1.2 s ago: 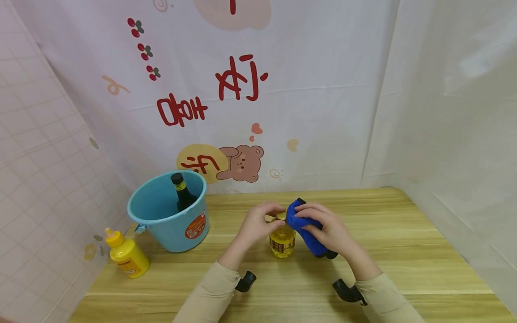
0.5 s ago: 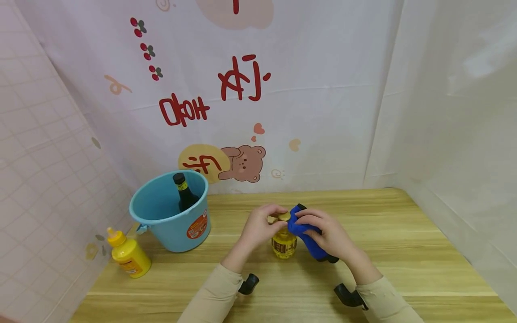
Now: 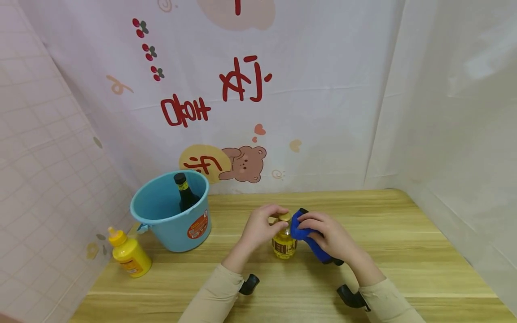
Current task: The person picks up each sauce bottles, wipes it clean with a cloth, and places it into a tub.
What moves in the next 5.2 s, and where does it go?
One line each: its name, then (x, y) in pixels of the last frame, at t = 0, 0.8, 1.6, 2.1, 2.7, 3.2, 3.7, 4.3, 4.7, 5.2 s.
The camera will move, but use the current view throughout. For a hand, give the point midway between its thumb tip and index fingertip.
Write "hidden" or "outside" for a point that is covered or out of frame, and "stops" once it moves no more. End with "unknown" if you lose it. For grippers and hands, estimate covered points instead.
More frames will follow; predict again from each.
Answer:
blue cloth with black edge: (312, 239) (316, 247) (320, 255) (320, 255) (321, 257) (316, 231) (312, 233) (315, 240) (318, 242) (319, 246)
right hand: (304, 234) (309, 244) (307, 252) (306, 255) (307, 257) (307, 226) (302, 229) (306, 235) (309, 239) (310, 242)

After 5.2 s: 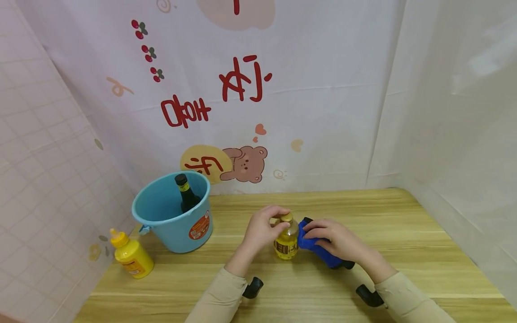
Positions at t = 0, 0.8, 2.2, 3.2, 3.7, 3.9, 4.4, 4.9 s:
blue cloth with black edge: (322, 246) (322, 253) (327, 251) (318, 231) (309, 229) (308, 229) (309, 234) (311, 236)
right hand: (312, 243) (309, 250) (316, 248) (309, 226) (301, 222) (299, 223) (298, 229) (300, 233)

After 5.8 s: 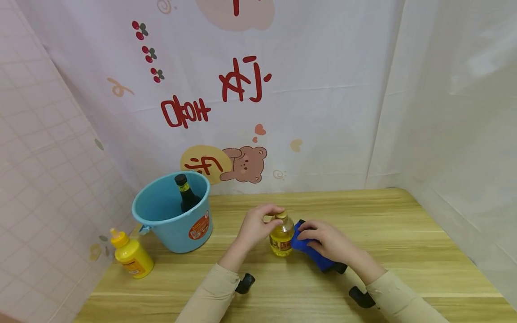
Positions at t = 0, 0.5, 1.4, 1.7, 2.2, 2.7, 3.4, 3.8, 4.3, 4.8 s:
blue cloth with black edge: (315, 248) (315, 254) (317, 236) (308, 232) (311, 239) (314, 244) (316, 250) (316, 254) stops
right hand: (304, 245) (302, 251) (307, 231) (298, 228) (300, 232) (304, 239) (304, 247) (303, 251) stops

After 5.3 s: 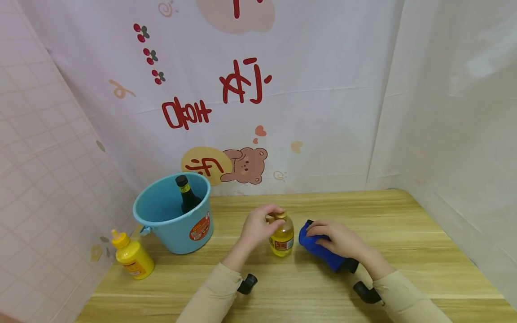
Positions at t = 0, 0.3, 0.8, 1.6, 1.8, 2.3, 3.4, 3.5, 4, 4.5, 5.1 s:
blue cloth with black edge: (324, 249) (320, 237) (310, 227) (308, 230) (310, 232) (312, 242) (315, 255) (315, 255) (316, 239) (307, 229) (310, 236)
right hand: (312, 241) (311, 231) (301, 220) (297, 227) (298, 228) (302, 236) (300, 253) (299, 253) (306, 233) (296, 225) (301, 230)

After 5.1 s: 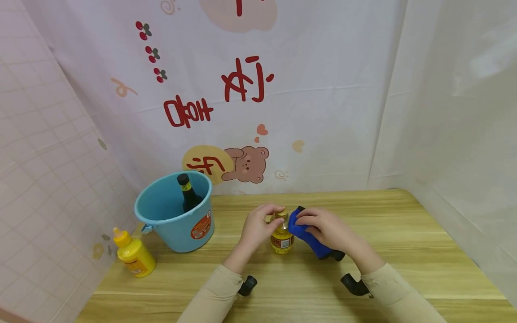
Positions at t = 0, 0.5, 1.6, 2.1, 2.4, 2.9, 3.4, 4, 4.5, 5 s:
blue cloth with black edge: (312, 235) (314, 243) (316, 255) (319, 253) (326, 244) (322, 233) (315, 226) (313, 230) (316, 233) (318, 238)
right hand: (302, 229) (304, 236) (302, 251) (307, 247) (315, 236) (314, 225) (307, 220) (303, 225) (306, 227) (309, 231)

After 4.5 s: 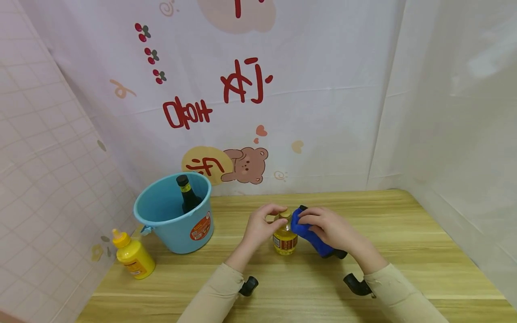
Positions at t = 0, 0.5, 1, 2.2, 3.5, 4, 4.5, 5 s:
blue cloth with black edge: (315, 233) (318, 238) (319, 244) (322, 247) (319, 242) (320, 244) (320, 249) (320, 254)
right hand: (305, 228) (308, 232) (308, 237) (311, 241) (309, 236) (308, 238) (308, 244) (306, 250)

